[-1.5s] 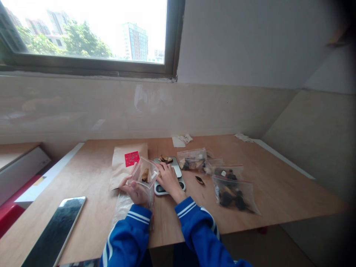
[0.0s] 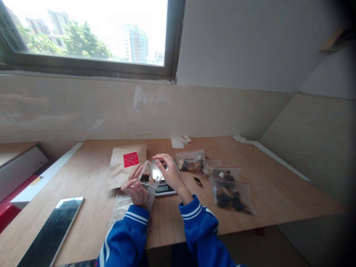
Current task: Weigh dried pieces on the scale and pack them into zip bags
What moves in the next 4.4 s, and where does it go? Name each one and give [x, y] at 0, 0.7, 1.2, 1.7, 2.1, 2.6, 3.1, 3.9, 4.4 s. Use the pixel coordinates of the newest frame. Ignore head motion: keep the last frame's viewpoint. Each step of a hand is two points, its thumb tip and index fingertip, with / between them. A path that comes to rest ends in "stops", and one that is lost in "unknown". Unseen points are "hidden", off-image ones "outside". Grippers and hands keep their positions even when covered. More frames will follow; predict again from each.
clear zip bag with red seal: [149, 180] [149, 179] [148, 180] [147, 182] [146, 184] [145, 182] [143, 182] [159, 193] [163, 198]
bunch of dark dried pieces: [165, 163] [164, 163] [168, 158] [154, 164] [152, 171] [154, 169] [147, 174] hidden hidden
right hand: [158, 161]/[153, 159] [167, 164]/[162, 162] [169, 159]/[165, 154] [152, 164]/[148, 158] [152, 171]/[147, 165] [150, 170]/[148, 162] [147, 167]/[144, 162] [179, 182]/[170, 180] [175, 188]/[166, 179]

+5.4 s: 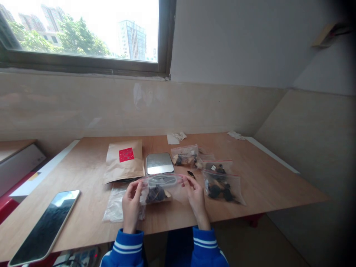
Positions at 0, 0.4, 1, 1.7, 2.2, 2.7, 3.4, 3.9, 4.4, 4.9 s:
clear zip bag with red seal: [160, 190] [159, 190] [158, 191] [159, 193] [161, 193] [161, 196] [163, 197] [164, 199] [165, 198] [163, 200]
left hand: [143, 183]/[144, 182] [142, 185]/[142, 182] [141, 187]/[142, 186] [143, 189]/[143, 187] [150, 190]/[149, 187] [149, 192]/[148, 188] [156, 194]/[155, 192] [159, 195]/[157, 192] [160, 193]/[159, 192] [161, 193]/[161, 190]
right hand: [185, 178]/[180, 177] [181, 179]/[177, 178] [181, 179]/[178, 179] [177, 182]/[176, 181] [177, 183]/[174, 181] [176, 183]/[173, 183] [174, 186]/[171, 184] [173, 192]/[169, 185] [172, 188]/[170, 186] [165, 189]/[163, 189]

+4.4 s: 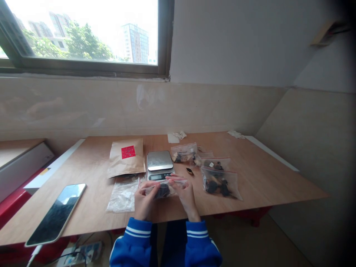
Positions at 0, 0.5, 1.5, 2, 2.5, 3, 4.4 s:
clear zip bag with red seal: [163, 189] [161, 191] [162, 189] [157, 182] [168, 167] [193, 162] [192, 162]
dark oblong dried piece: [190, 171] [190, 171] [190, 171] [189, 171] [188, 177] [209, 174] [159, 159]
left hand: [159, 185]/[158, 185] [160, 185]/[160, 183] [143, 175]/[157, 182] [136, 174]/[149, 176] [155, 159]/[160, 159] [191, 161]/[184, 155] [123, 173]/[123, 165]
right hand: [170, 181]/[168, 180] [163, 182]/[161, 182] [181, 177]/[170, 178] [188, 172]/[186, 168] [188, 179]/[185, 174] [208, 176]/[207, 170] [159, 163]/[154, 157]

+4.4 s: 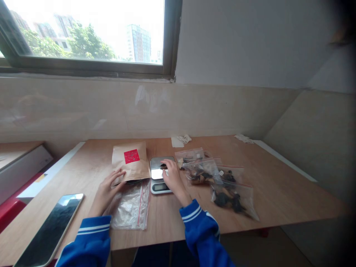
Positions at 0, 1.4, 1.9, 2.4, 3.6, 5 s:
handful of brown dried pieces: hidden hidden hidden hidden [137, 189] [166, 166]
left hand: [124, 182]/[124, 173] [121, 174]/[120, 168] [124, 176]/[123, 171] [119, 174]/[120, 170] [125, 173]/[124, 168] [125, 172]/[123, 168]
right hand: [164, 171]/[158, 165] [128, 169]/[128, 162] unknown

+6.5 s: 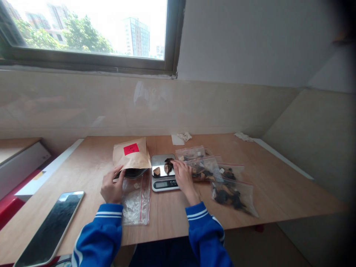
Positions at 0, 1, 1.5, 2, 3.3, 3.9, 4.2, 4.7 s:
small bunch of brown dried pieces: hidden hidden hidden hidden [177, 163] [175, 160] [174, 157] [169, 161]
left hand: [123, 171]/[121, 166] [125, 171]/[122, 167] [122, 174]/[121, 174] [122, 174]/[120, 175] [125, 174]/[122, 173] stops
right hand: [175, 165]/[171, 162] [164, 170]/[157, 167] unknown

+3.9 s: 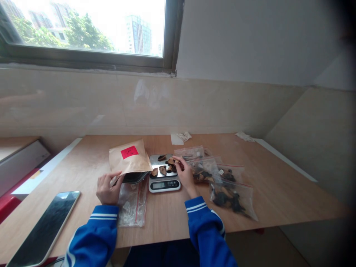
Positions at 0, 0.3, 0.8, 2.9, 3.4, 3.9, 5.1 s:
small brown dried piece: hidden hidden hidden hidden [130, 186] [155, 158] [153, 164]
right hand: [177, 163]/[173, 158] [173, 158]/[169, 152] [175, 161]/[168, 147] [126, 176]/[121, 174] [130, 189]/[125, 184] [155, 161]/[153, 152] [127, 181]/[122, 178]

